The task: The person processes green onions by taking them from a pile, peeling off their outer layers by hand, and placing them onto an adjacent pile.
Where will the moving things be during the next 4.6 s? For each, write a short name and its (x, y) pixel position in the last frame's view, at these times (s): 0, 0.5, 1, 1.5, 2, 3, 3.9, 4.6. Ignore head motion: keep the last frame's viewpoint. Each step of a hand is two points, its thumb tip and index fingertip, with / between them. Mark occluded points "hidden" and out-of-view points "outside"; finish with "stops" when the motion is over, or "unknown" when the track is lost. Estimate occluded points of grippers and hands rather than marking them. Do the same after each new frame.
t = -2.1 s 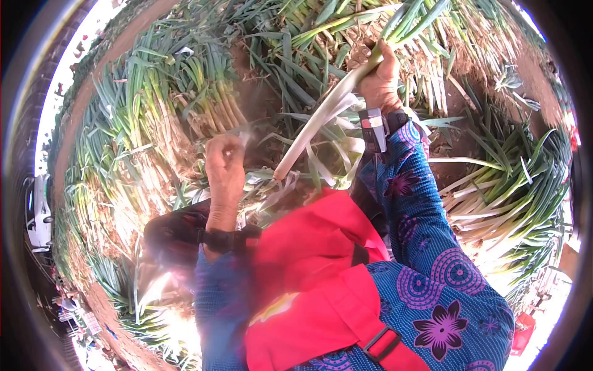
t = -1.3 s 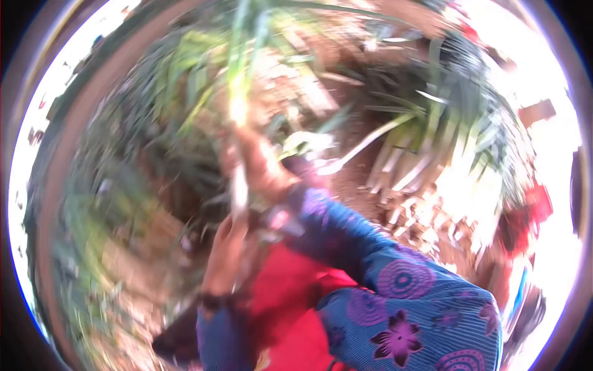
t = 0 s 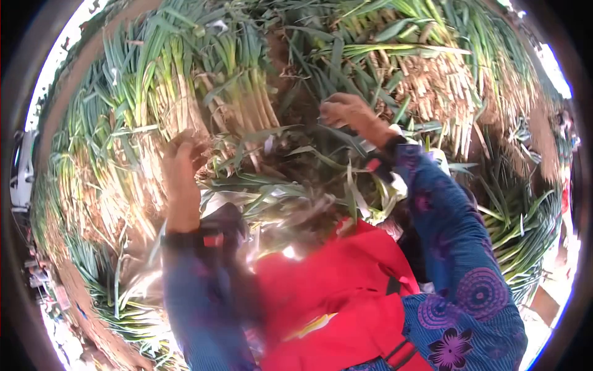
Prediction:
thick green onion: hidden (258, 80) (291, 69) (389, 79) (407, 178) (284, 90) (309, 140) (343, 154)
left hand: (185, 137)/(189, 132) (168, 138)/(173, 134) (183, 129)/(187, 130) (205, 135)/(209, 128) (377, 148)/(388, 154) (277, 61)/(246, 59) (331, 163)/(326, 135) (360, 165)/(351, 140)
right hand: (332, 101)/(327, 105) (270, 113)/(274, 112) (320, 93)/(323, 93) (440, 113)/(446, 117) (457, 249)/(450, 255) (371, 101)/(347, 102) (328, 146)/(316, 118) (364, 196)/(352, 184)

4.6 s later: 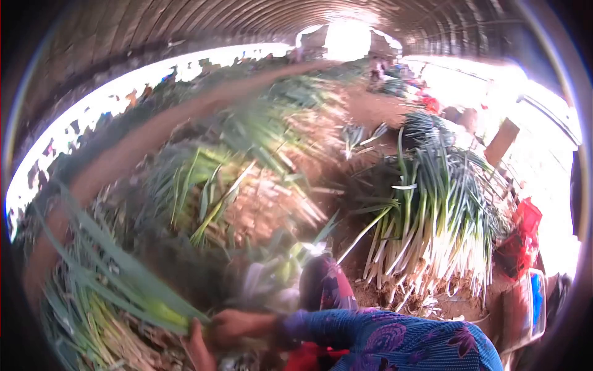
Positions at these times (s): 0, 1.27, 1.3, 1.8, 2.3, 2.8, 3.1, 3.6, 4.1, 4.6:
thick green onion: (190, 323) (196, 342) (196, 343) (171, 362) outside outside (170, 367) (171, 367) outside outside
long outer onion leaf: hidden hidden hidden (213, 335) (264, 234) (210, 312) (205, 342) stops
pale outer onion layer: hidden hidden hidden hidden hidden hidden hidden hidden (213, 323) (281, 243)
left hand: (196, 323)/(190, 314) (180, 325)/(179, 323) (182, 325)/(180, 323) (154, 353)/(155, 343) outside (126, 360)/(137, 365) (139, 352)/(143, 354) (144, 351)/(141, 352) (129, 364)/(130, 364) outside
right hand: (216, 332)/(213, 331) (217, 346)/(217, 351) (217, 346)/(217, 352) (206, 352)/(203, 346) (260, 248)/(258, 249) (220, 345)/(218, 337) (210, 368)/(211, 369) (214, 370)/(213, 365) (211, 319)/(211, 320) (274, 224)/(276, 228)

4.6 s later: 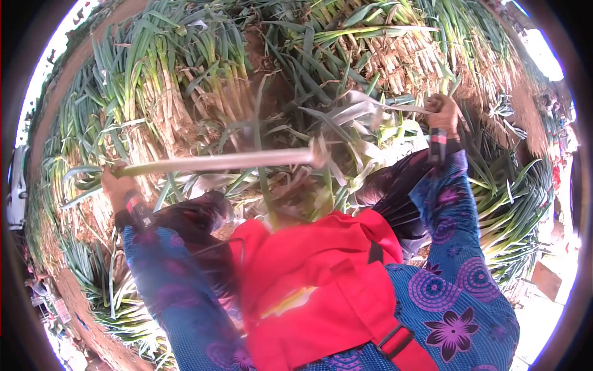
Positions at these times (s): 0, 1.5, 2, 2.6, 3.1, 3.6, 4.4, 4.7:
thick green onion: (167, 166) (385, 66) (546, 253) (515, 256) hidden hidden hidden hidden
left hand: (109, 167)/(111, 166) outside (545, 226)/(558, 194) (222, 96)/(226, 89) (141, 116)/(148, 111) (150, 110)/(155, 110) (170, 104)/(173, 108) (175, 101)/(178, 106)
right hand: (437, 91)/(437, 95) (437, 231)/(443, 214) (509, 281)/(505, 274) (479, 216)/(479, 211) (292, 79)/(288, 83) (265, 150)/(265, 148) (252, 95)/(253, 96) (245, 88)/(242, 93)

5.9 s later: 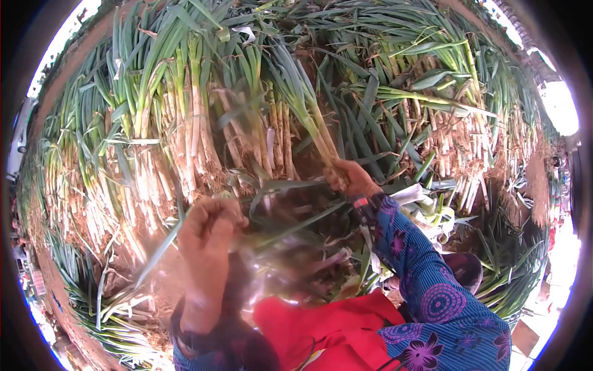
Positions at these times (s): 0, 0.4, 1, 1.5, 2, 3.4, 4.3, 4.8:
pair of thin green onions: (309, 119) (347, 184) (422, 272) (546, 244) (565, 194) hidden hidden hidden
green onion with dry brown skin: hidden hidden hidden hidden hidden (281, 114) (281, 114) (290, 103)
left hand: (228, 213)/(233, 205) (274, 225)/(277, 220) (441, 269)/(437, 259) unknown
right hand: (335, 159)/(327, 163) (393, 255)/(376, 255) (434, 360)/(429, 346) (513, 338)/(511, 319) (540, 183)/(543, 187) (287, 257)/(284, 241) (269, 152)/(262, 157) (319, 145)/(311, 153)

